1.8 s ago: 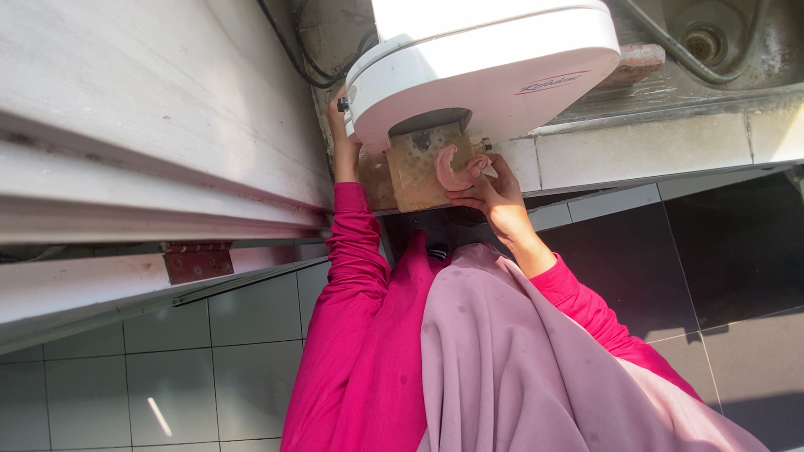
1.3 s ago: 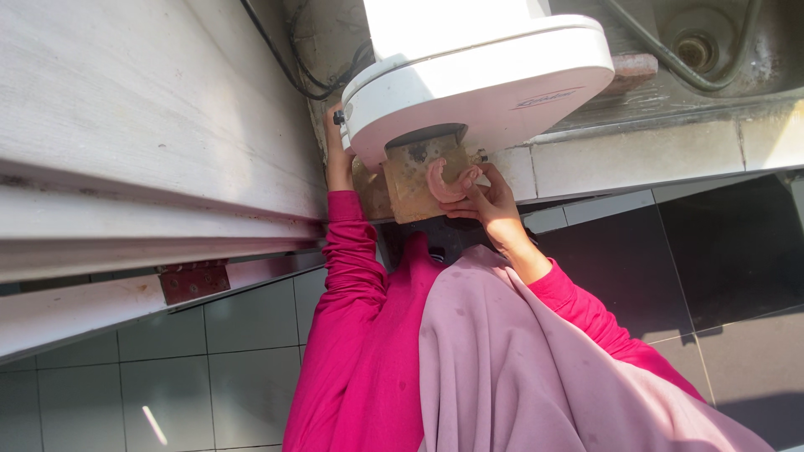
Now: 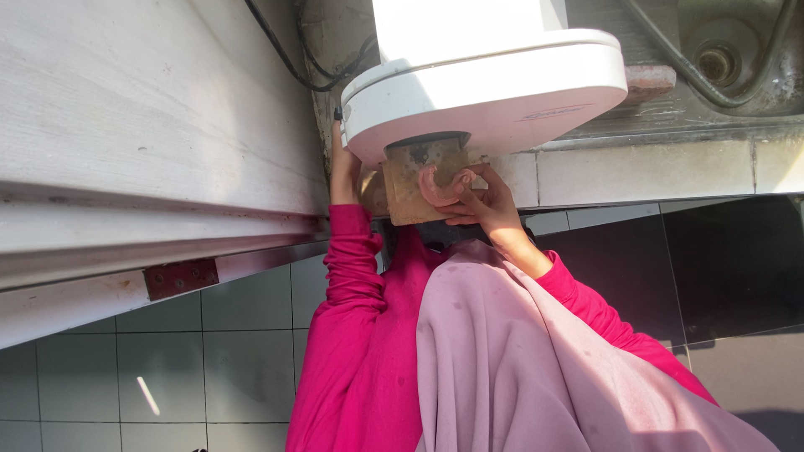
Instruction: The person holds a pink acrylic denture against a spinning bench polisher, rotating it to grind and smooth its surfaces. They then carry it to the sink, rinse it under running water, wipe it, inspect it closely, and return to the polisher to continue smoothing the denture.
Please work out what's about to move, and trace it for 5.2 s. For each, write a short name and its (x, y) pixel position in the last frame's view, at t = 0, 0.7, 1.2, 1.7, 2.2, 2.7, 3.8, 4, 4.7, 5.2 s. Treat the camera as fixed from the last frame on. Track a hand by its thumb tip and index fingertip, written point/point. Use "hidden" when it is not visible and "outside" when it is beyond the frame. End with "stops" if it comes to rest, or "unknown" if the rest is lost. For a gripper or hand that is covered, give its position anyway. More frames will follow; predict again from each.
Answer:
pink acrylic denture: (442, 190) (432, 179) (430, 166) (437, 184) (438, 178) (428, 161) stops
left hand: (355, 112)/(358, 99) (417, 184)/(403, 167) (411, 173)/(407, 168) (422, 201)/(408, 178) (429, 192)/(413, 166) (411, 170)/(400, 161) (407, 169)/(393, 163) stops
right hand: (461, 185)/(460, 174) (453, 177)/(451, 160) (454, 167)/(445, 155) (455, 167)/(440, 160) (449, 189)/(444, 172) (439, 179)/(437, 162) (445, 170)/(433, 172) stops

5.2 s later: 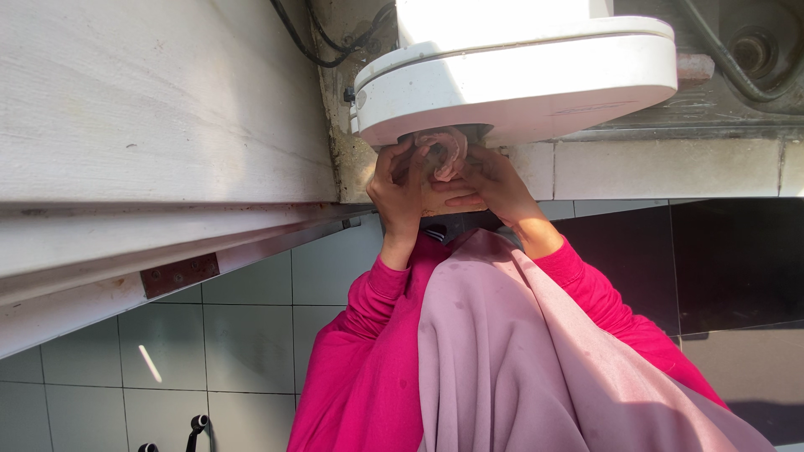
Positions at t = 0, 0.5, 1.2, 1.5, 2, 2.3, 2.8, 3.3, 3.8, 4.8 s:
left hand: (422, 151)/(411, 144) (422, 152)/(412, 143) (425, 150)/(415, 142) (422, 153)/(408, 146) (431, 174)/(418, 147) (424, 166)/(415, 150) (423, 159)/(416, 142) (422, 162)/(413, 143) (422, 161)/(424, 151) (424, 147)/(430, 135)
right hand: (460, 162)/(445, 156) (459, 162)/(446, 157) (459, 160)/(444, 153) (461, 159)/(446, 155) (472, 164)/(457, 144) (469, 158)/(454, 159) (468, 151)/(456, 158) (465, 146)/(457, 162) (459, 154)/(448, 159) (461, 140)/(439, 145)

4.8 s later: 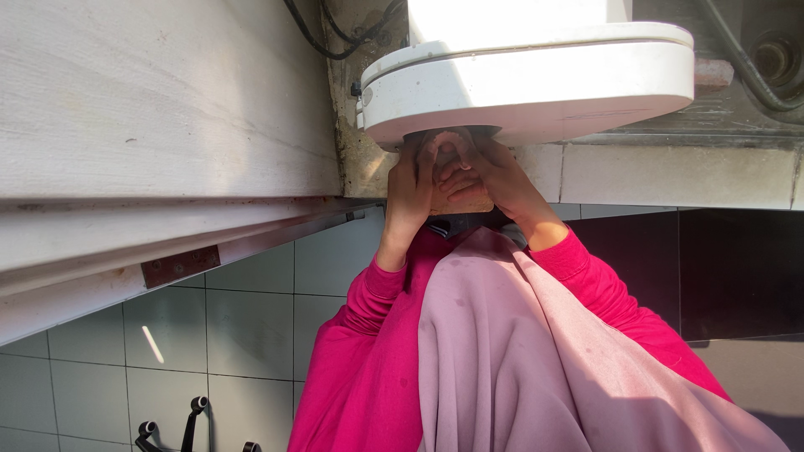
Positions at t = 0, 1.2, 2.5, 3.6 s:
left hand: (427, 146)/(434, 133) (428, 150)/(431, 147) (438, 162)/(434, 156) (436, 154)/(433, 152)
right hand: (465, 140)/(443, 144) (461, 136)/(441, 147) (451, 160)/(446, 163) (450, 143)/(445, 152)

